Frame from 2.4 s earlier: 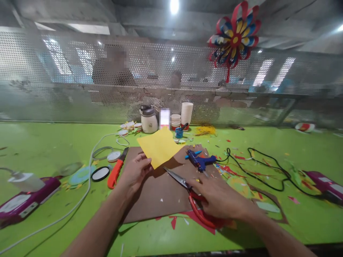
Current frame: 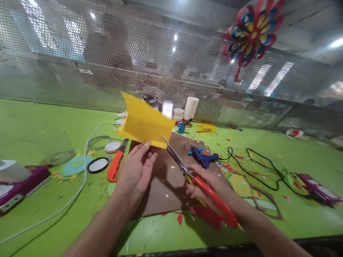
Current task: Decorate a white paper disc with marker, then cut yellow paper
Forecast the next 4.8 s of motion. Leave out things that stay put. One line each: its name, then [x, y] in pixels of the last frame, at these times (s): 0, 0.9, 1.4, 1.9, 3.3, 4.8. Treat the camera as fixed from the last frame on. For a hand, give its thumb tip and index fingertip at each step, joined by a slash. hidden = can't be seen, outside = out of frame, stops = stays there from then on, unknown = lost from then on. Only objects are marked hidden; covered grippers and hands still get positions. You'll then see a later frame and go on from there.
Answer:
yellow paper sheet: [146, 125] [156, 122] [169, 129] [170, 134] [158, 118] [161, 111]
scissors with red and yellow handles: [194, 179] [196, 183] [203, 188] [203, 189] [200, 186] [198, 183]
left hand: [148, 144]/[147, 142] [154, 143]/[151, 145] [162, 146]/[157, 149] [164, 147]/[161, 150] [155, 141]/[154, 143] [162, 137]/[156, 141]
right hand: [184, 188]/[180, 176] [185, 187]/[182, 177] [192, 195]/[190, 183] [193, 198]/[190, 182] [188, 193]/[184, 180] [191, 186]/[183, 174]

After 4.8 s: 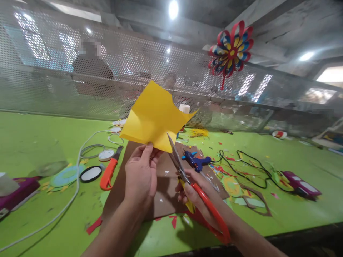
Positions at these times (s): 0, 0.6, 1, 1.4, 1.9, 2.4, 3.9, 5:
yellow paper sheet: [153, 119] [155, 122] [154, 122] [153, 122] [156, 122] [154, 122] [172, 139] [178, 145]
scissors with red and yellow handles: [190, 184] [188, 185] [187, 185] [187, 186] [188, 186] [188, 188] [207, 190] [211, 193]
left hand: [155, 143]/[150, 147] [157, 144]/[153, 147] [155, 144]/[153, 146] [155, 144]/[152, 148] [156, 145]/[152, 149] [156, 146]/[152, 149] [169, 155]/[167, 158] [169, 160]/[170, 156]
right hand: [182, 187]/[176, 178] [180, 187]/[174, 178] [178, 189]/[174, 177] [175, 190]/[174, 181] [179, 188]/[174, 181] [175, 193]/[174, 181] [198, 197]/[195, 190] [202, 200]/[203, 200]

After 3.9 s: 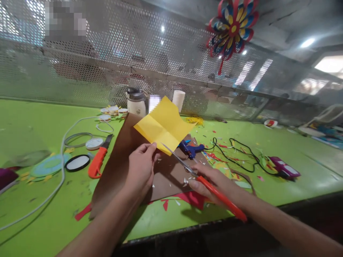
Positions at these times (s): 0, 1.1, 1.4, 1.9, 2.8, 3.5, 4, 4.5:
yellow paper sheet: [163, 126] [170, 133] [172, 133] [176, 143] [173, 142] [178, 143] [178, 144] [181, 144]
scissors with red and yellow handles: [197, 176] [202, 178] [202, 178] [203, 181] [204, 184] [204, 185] [204, 185] [202, 183]
left hand: [160, 143]/[158, 146] [160, 148]/[162, 144] [163, 149]/[164, 148] [164, 153]/[166, 151] [158, 148]/[162, 147] [162, 149]/[164, 147] stops
right hand: [188, 182]/[186, 176] [192, 185]/[193, 185] [193, 185]/[193, 185] [193, 189]/[192, 186] [194, 192]/[190, 187] [193, 192]/[188, 183] [191, 192]/[187, 185] [190, 188]/[188, 187]

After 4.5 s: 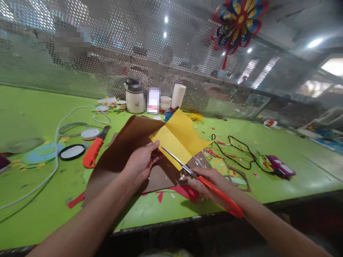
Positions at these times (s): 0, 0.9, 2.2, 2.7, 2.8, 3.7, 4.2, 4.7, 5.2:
yellow paper sheet: [178, 138] [181, 141] [176, 144] [179, 143] [179, 143] [176, 143] [176, 143] [178, 142] [182, 149]
scissors with red and yellow handles: [197, 177] [195, 175] [190, 174] [192, 173] [192, 173] [193, 171] [192, 173] [192, 171] [189, 169]
right hand: [185, 181]/[184, 181] [184, 180]/[183, 180] [179, 180]/[180, 175] [181, 175]/[180, 175] [181, 175]/[180, 175] [181, 175]/[180, 177] [180, 177]/[182, 180] [181, 171]/[180, 176] [177, 172]/[186, 181]

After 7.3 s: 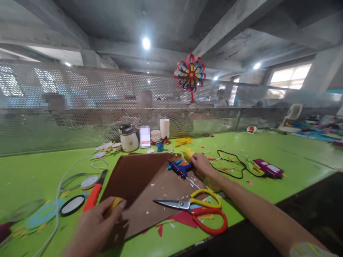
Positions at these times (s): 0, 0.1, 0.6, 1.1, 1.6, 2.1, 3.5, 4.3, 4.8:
yellow paper sheet: [189, 154] [195, 149] [193, 150] [191, 146] [188, 140] [153, 199] outside [108, 255] [119, 242]
narrow yellow paper strip: [116, 203] [126, 205] [129, 228] [129, 228] [131, 219] [135, 221] outside outside outside
left hand: [125, 201]/[122, 209] [137, 201]/[132, 215] [159, 188]/[152, 203] [158, 189]/[152, 202] [155, 186]/[152, 196] [156, 188]/[154, 187] outside [94, 253]/[97, 243] [93, 241]/[98, 235]
right hand: [189, 159]/[190, 157] [190, 158]/[191, 155] [191, 158]/[193, 156] [190, 156]/[192, 153] [185, 147]/[186, 146] [164, 201]/[170, 199] [132, 244]/[136, 236] [139, 210]/[138, 212] [132, 227]/[125, 229]

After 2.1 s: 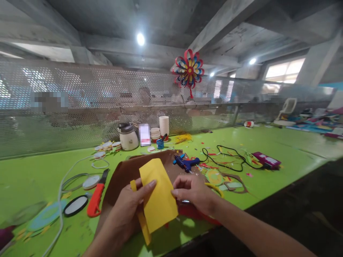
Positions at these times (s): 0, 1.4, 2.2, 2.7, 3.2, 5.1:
yellow paper sheet: [158, 194] outside [116, 250] [126, 237] [134, 250] hidden
narrow yellow paper strip: [141, 216] outside outside outside outside hidden
large brown paper sheet: [161, 175] [154, 187] [149, 184] [153, 182] [160, 189] [149, 195]
left hand: [161, 184]/[158, 183] outside [103, 249]/[105, 240] [101, 238]/[105, 232] [108, 245]/[106, 230] [116, 177]/[113, 173]
right hand: [170, 195]/[175, 194] [139, 239]/[142, 231] [144, 206]/[144, 208] [138, 223]/[131, 225] [127, 253]/[132, 234] [130, 195]/[137, 186]

